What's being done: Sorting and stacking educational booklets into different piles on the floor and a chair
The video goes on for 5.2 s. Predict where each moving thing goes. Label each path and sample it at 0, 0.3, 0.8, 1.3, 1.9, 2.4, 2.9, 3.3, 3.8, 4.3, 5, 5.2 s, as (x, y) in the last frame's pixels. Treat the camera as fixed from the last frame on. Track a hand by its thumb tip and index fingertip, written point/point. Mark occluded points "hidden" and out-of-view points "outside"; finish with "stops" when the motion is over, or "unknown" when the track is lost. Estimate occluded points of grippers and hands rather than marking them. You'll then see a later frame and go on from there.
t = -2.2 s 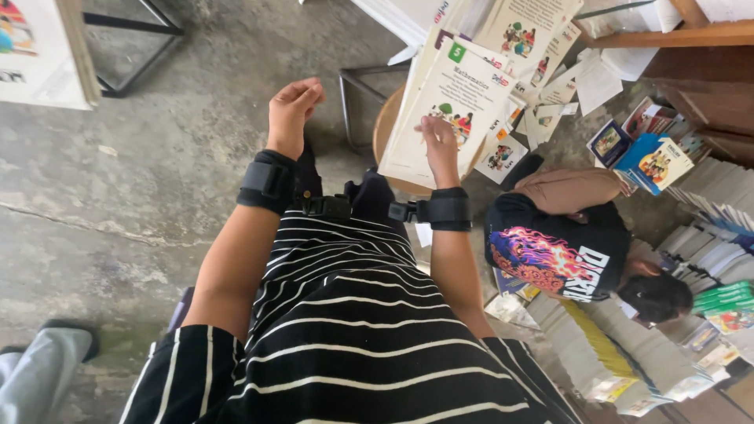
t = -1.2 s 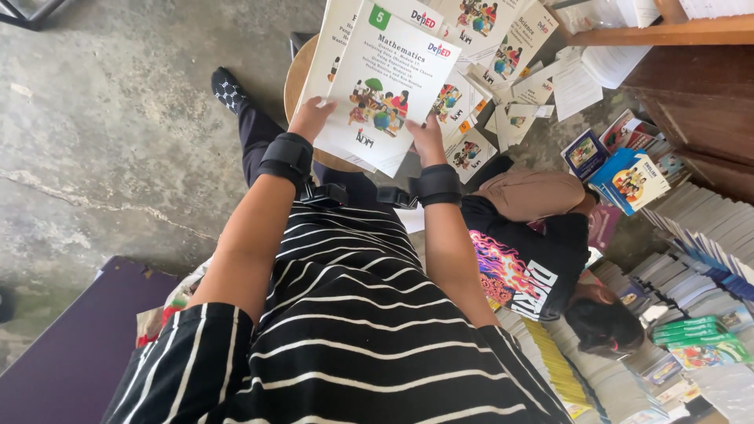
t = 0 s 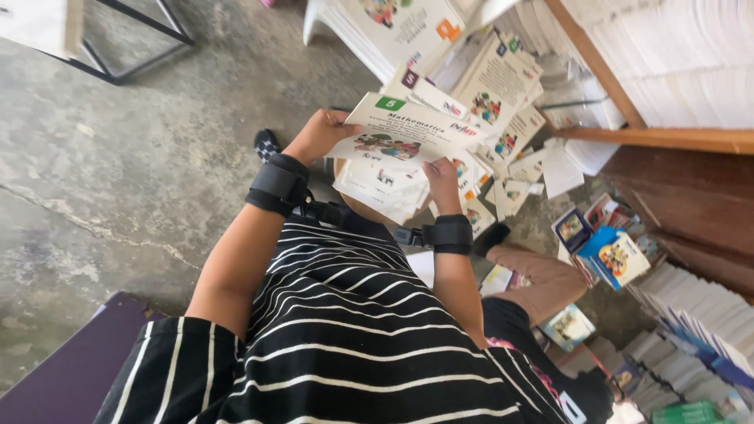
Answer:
Mathematics booklet with green grade 5 tab: (401, 135) (344, 98) (227, 43) outside outside outside outside outside outside outside hidden hidden
left hand: (361, 130)/(362, 128) (289, 99)/(289, 99) (143, 47)/(152, 40) outside outside outside outside outside outside outside (202, 72)/(208, 77) (267, 122)/(266, 112)
right hand: (426, 166)/(426, 160) (377, 155)/(380, 145) (320, 127)/(326, 102) outside outside outside outside outside outside (380, 3)/outside (363, 134)/(376, 108) (378, 163)/(390, 139)

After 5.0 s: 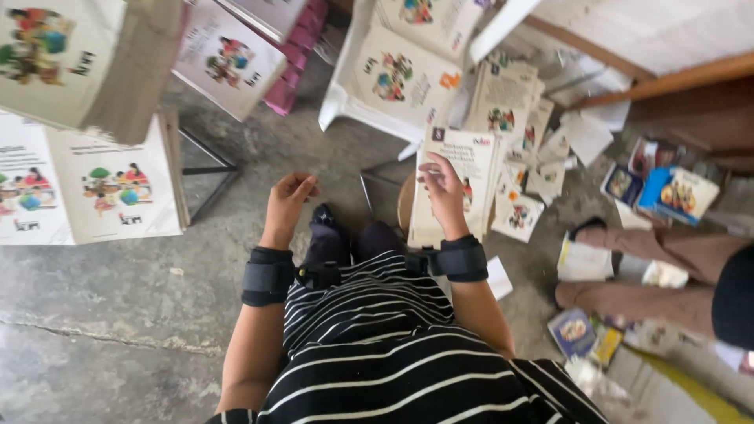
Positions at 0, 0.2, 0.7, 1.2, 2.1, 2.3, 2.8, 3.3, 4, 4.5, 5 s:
Home Economics booklet with dark purple tab: (457, 185) (457, 185) (457, 185) (486, 144) (477, 148) (488, 137) (537, 185) (515, 192) (528, 104) (440, 25) (378, 14)
left hand: (313, 180)/(315, 182) (362, 193)/(359, 188) (434, 183)/(432, 181) (426, 188)/(409, 181) (431, 195)/(422, 186) (436, 186)/(434, 180) (450, 197)/(457, 184) (449, 201)/(447, 199) (449, 148)/(442, 148) (358, 61)/(353, 60) outside
right hand: (425, 175)/(428, 154) (444, 189)/(445, 169) (480, 193)/(480, 180) (491, 187)/(492, 183) (475, 195)/(479, 201) (487, 186)/(485, 184) (517, 184)/(513, 173) (520, 185)/(515, 182) (560, 99)/(555, 85) (489, 55)/(489, 43) (441, 50)/(451, 39)

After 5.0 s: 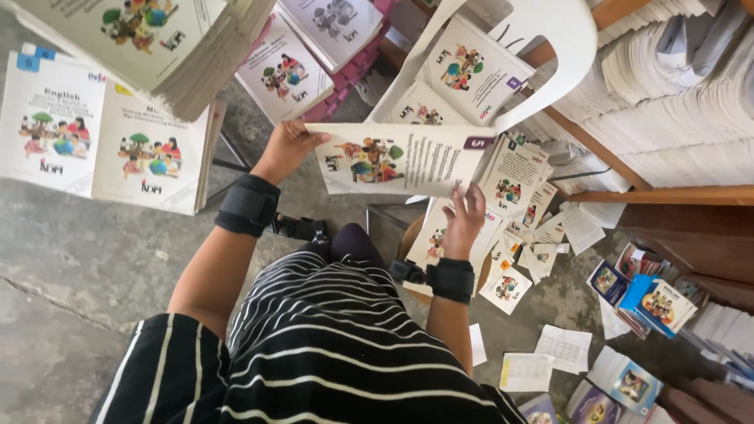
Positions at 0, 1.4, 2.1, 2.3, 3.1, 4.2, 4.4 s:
Home Economics booklet with dark purple tab: (401, 160) (466, 88) (469, 85) (455, 65) stops
left hand: (333, 139)/(329, 135) (456, 30)/(445, 28) (454, 58)/(443, 37) (440, 44)/(443, 42) (281, 64)/(294, 57) (337, 208)/(347, 204) (358, 234)/(363, 229)
right hand: (458, 192)/(470, 182) (515, 99)/(517, 95) (482, 103)/(503, 98) (460, 100)/(468, 90) (409, 154)/(404, 141) (402, 267)/(400, 258) (422, 285)/(422, 275)

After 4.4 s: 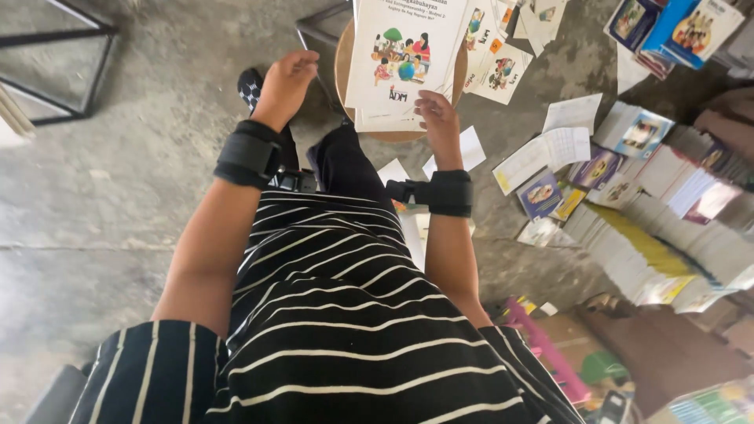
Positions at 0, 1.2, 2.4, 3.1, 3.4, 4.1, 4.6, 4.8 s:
ICT and Entrepreneurship booklet with purple tab: (403, 53) (392, 25) outside outside outside outside outside outside
left hand: (311, 71)/(316, 60) (343, 53)/(343, 38) outside outside outside outside outside outside
right hand: (423, 107)/(419, 94) (439, 75)/(434, 64) outside outside outside outside outside outside

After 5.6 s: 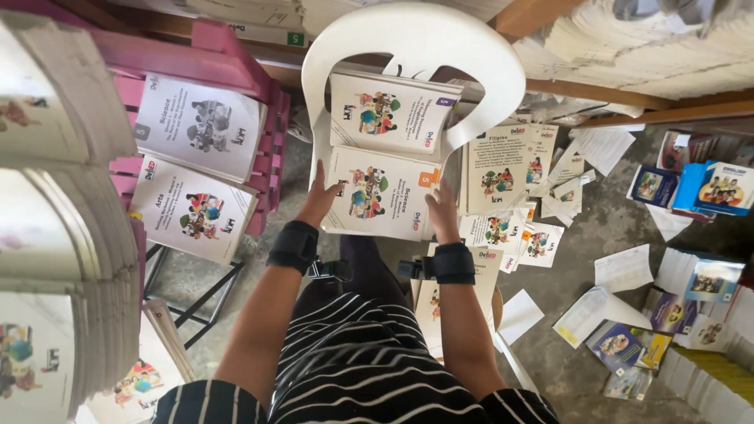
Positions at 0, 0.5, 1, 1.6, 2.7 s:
ICT and Entrepreneurship booklet with purple tab: (454, 300) (454, 300) (454, 300) (454, 300) (418, 331)
left hand: (344, 184)/(320, 159) (315, 276)/(315, 255) (285, 392)/(291, 373) outside/(318, 411) (396, 374)/(384, 358)
right hand: (427, 195)/(445, 177) (436, 304)/(443, 280) (425, 415)/(422, 394) outside (461, 397)/(465, 376)

